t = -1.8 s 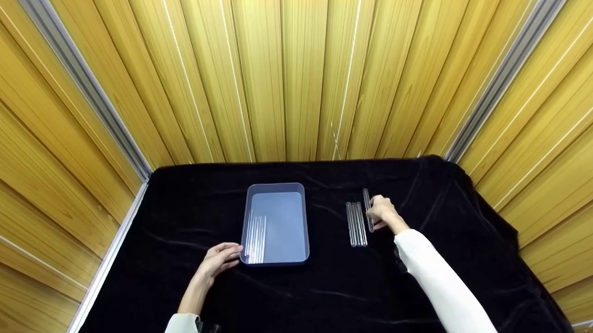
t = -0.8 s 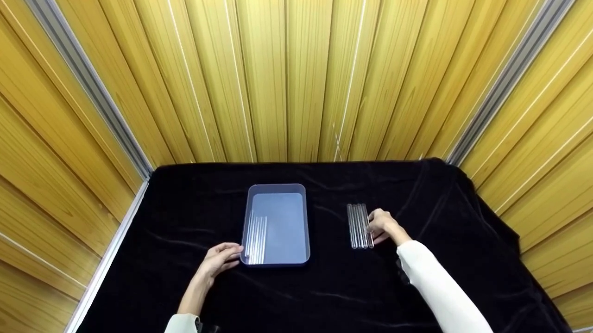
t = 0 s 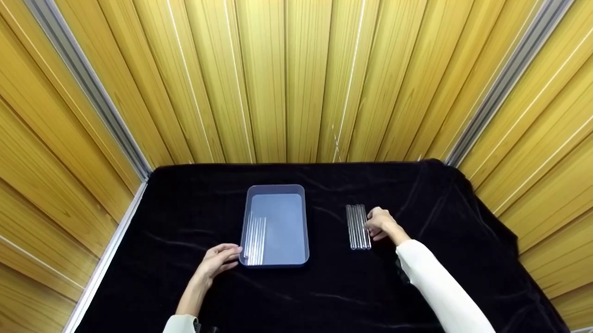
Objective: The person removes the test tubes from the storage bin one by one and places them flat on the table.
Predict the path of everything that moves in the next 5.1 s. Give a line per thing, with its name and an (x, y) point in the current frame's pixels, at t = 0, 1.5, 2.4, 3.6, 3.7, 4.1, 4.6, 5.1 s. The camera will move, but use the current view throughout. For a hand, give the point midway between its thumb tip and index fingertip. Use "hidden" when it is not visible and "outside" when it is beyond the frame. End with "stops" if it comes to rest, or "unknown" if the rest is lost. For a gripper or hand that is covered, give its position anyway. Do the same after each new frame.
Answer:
clear glass test tube: (262, 240) (262, 240) (263, 240) (278, 238) (279, 236) (295, 218) (324, 207) (343, 207)
right hand: (372, 226) (288, 234) (271, 253) (283, 240) (283, 235) (298, 219) (327, 206) (348, 206)

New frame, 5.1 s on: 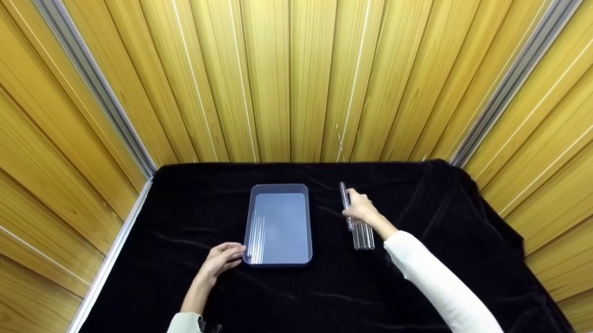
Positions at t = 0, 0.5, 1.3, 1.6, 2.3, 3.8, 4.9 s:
clear glass test tube: (347, 206) (365, 212) (377, 226) stops
right hand: (351, 206) (370, 212) (383, 227) (384, 231) (380, 227) (312, 211) (273, 252)

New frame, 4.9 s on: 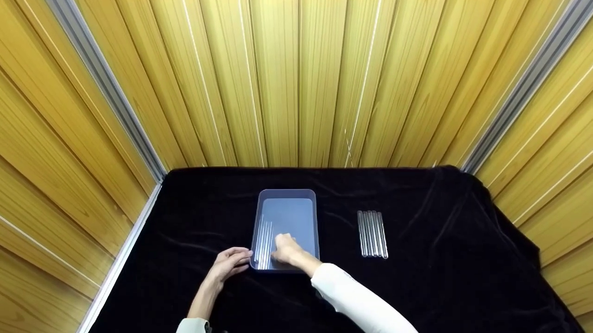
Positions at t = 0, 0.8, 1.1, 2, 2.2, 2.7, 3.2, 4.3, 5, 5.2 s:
clear glass test tube: (268, 244) (269, 244) (274, 244) (298, 238) (302, 233) (319, 220) (345, 214) (392, 229) (389, 235) (389, 235)
right hand: (280, 258) (276, 260) (281, 260) (303, 242) (306, 236) (323, 223) (350, 217) (399, 234) (397, 239) (397, 240)

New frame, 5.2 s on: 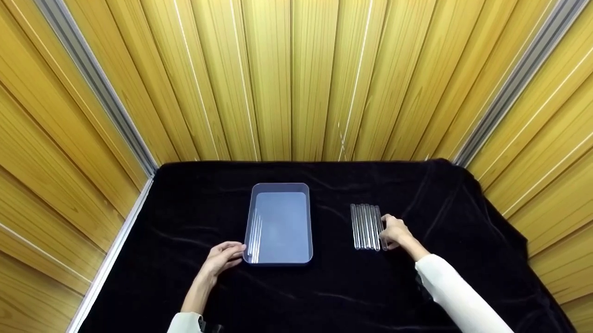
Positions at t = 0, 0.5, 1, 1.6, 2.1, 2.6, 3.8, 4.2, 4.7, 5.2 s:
clear glass test tube: (258, 238) (258, 238) (258, 238) (258, 238) (258, 238) (258, 238) (260, 237) (263, 238) (273, 239) (281, 231)
right hand: (389, 233) (389, 230) (369, 221) (317, 214) (289, 230) (271, 243) (266, 243) (270, 243) (277, 245) (284, 233)

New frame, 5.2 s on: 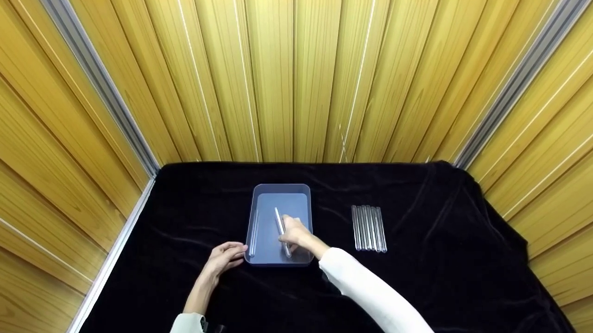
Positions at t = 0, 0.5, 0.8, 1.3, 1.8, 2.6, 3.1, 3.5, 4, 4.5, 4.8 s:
clear glass test tube: (283, 231) (296, 224) (308, 220) (333, 217) (350, 214) (387, 223) (389, 229) stops
right hand: (285, 234) (298, 224) (312, 219) (337, 216) (355, 212) (391, 223) (396, 231) (392, 230) (393, 228) (388, 220) (374, 217)

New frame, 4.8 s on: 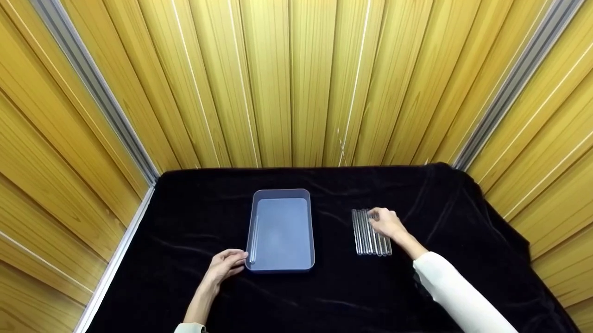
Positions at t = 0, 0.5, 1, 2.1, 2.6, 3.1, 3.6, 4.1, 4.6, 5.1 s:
clear glass test tube: (255, 240) (255, 240) (255, 240) (255, 240) (258, 239) (268, 238) (283, 239) (294, 223) (311, 216) (328, 211)
right hand: (375, 221) (343, 218) (304, 222) (261, 242) (261, 246) (275, 246) (289, 246) (299, 227) (316, 218) (334, 214)

